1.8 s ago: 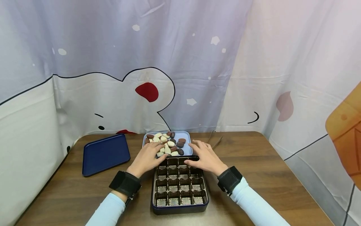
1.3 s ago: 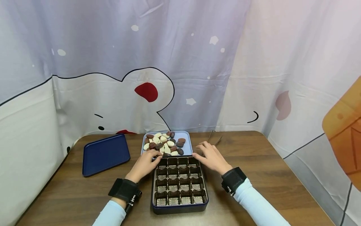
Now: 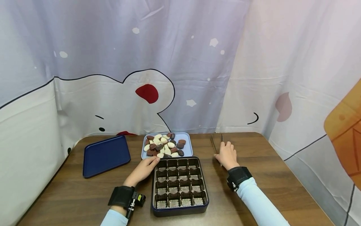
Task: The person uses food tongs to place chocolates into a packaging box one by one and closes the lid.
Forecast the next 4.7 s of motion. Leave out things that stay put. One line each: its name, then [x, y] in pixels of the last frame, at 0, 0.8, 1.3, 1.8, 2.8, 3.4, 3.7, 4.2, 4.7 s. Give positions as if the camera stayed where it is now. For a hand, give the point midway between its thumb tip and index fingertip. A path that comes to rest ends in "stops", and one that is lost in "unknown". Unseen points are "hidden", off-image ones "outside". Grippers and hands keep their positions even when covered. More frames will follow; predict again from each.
metal food tongs: [218, 144] [215, 148] [201, 145] [197, 141] [191, 143] [190, 141] [184, 143] [176, 154] [174, 161]
brown oval chocolate: [182, 142] [182, 142] [182, 142] [182, 142] [182, 142] [182, 139] [175, 142] [166, 155] [164, 162]
right hand: [219, 152] [225, 155] [205, 151] [204, 147] [196, 145] [198, 143] [193, 145] [185, 155] [181, 160]

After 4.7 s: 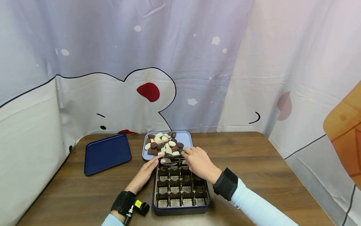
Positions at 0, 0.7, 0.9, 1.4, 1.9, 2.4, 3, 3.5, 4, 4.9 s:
metal food tongs: [176, 160] [177, 154] [178, 147] [181, 139] [181, 140] [182, 142] [183, 140] [185, 144] [185, 155] [194, 144]
small white chocolate: [172, 144] [172, 144] [172, 144] [172, 144] [172, 144] [172, 143] [173, 140] [174, 144] [175, 156] [176, 167]
right hand: [183, 159] [184, 156] [185, 148] [188, 142] [188, 145] [188, 146] [190, 143] [194, 146] [195, 156] [201, 147]

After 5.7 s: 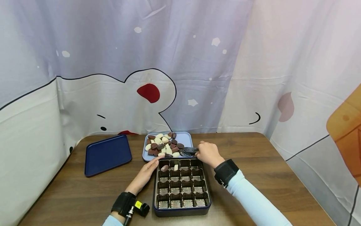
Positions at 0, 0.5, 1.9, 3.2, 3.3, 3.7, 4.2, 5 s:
metal food tongs: [191, 151] [191, 152] [197, 160] [195, 151] [195, 151] [190, 148] [192, 145] [203, 142]
dark oval chocolate: [183, 153] [183, 153] [186, 160] [185, 169] stops
dark rounded chocolate: [180, 146] [180, 146] [180, 146] [180, 146] [180, 146] [180, 146] [183, 142] [191, 140]
right hand: [200, 155] [199, 155] [208, 163] [205, 155] [204, 154] [198, 152] [200, 148] [212, 146]

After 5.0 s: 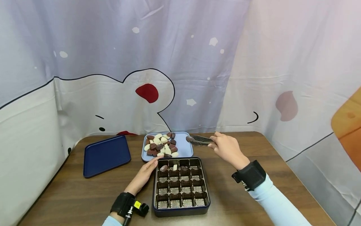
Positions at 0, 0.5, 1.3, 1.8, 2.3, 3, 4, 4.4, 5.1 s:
metal food tongs: [202, 141] [207, 155] [210, 160] [205, 155] [194, 149] [187, 151] [182, 153] [183, 148] [178, 157]
dark rounded chocolate: [190, 139] [194, 154] [194, 167] stops
white oval chocolate: [175, 154] [175, 154] [175, 154] [175, 154] [175, 154] [175, 154] [174, 153] [173, 149] [166, 158]
right hand: [211, 145] [216, 158] [217, 161] [213, 156] [204, 152] [195, 153] [191, 154] [191, 150] [188, 157]

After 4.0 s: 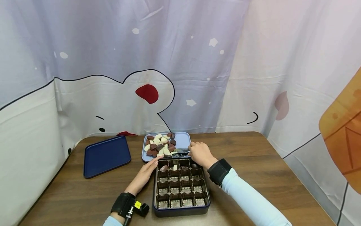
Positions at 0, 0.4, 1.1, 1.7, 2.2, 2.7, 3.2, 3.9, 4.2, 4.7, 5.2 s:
metal food tongs: [182, 153] [183, 148] [178, 157] [176, 169] [177, 164] [182, 147] [185, 148] [181, 150] [181, 150] [183, 146] [183, 150]
white oval chocolate: [174, 153] [173, 149] [166, 159] [165, 174] [162, 179] stops
right hand: [191, 154] [191, 150] [188, 157] [185, 169] [187, 163] [190, 149] [193, 149] [188, 151] [189, 151] [190, 146] [191, 150]

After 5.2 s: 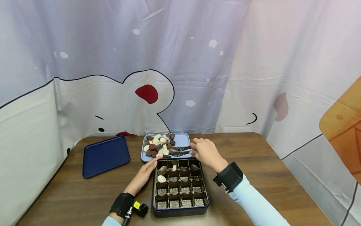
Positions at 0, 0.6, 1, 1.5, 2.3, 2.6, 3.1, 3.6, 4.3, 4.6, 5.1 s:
metal food tongs: [182, 151] [184, 165] [184, 169] [185, 167] [180, 152] [177, 150] [174, 151] [175, 150] [183, 143] [188, 148] [194, 163]
brown leaf-shaped chocolate: [173, 151] [174, 167] [174, 172] [173, 179] stops
white leaf-shaped chocolate: [165, 152] [165, 152] [165, 152] [165, 152] [165, 152] [165, 152] [166, 152] [167, 151] [173, 144] [177, 150] [183, 167]
right hand: [190, 151] [193, 163] [193, 167] [193, 165] [187, 154] [184, 153] [180, 155] [182, 153] [190, 145] [197, 151] [204, 165]

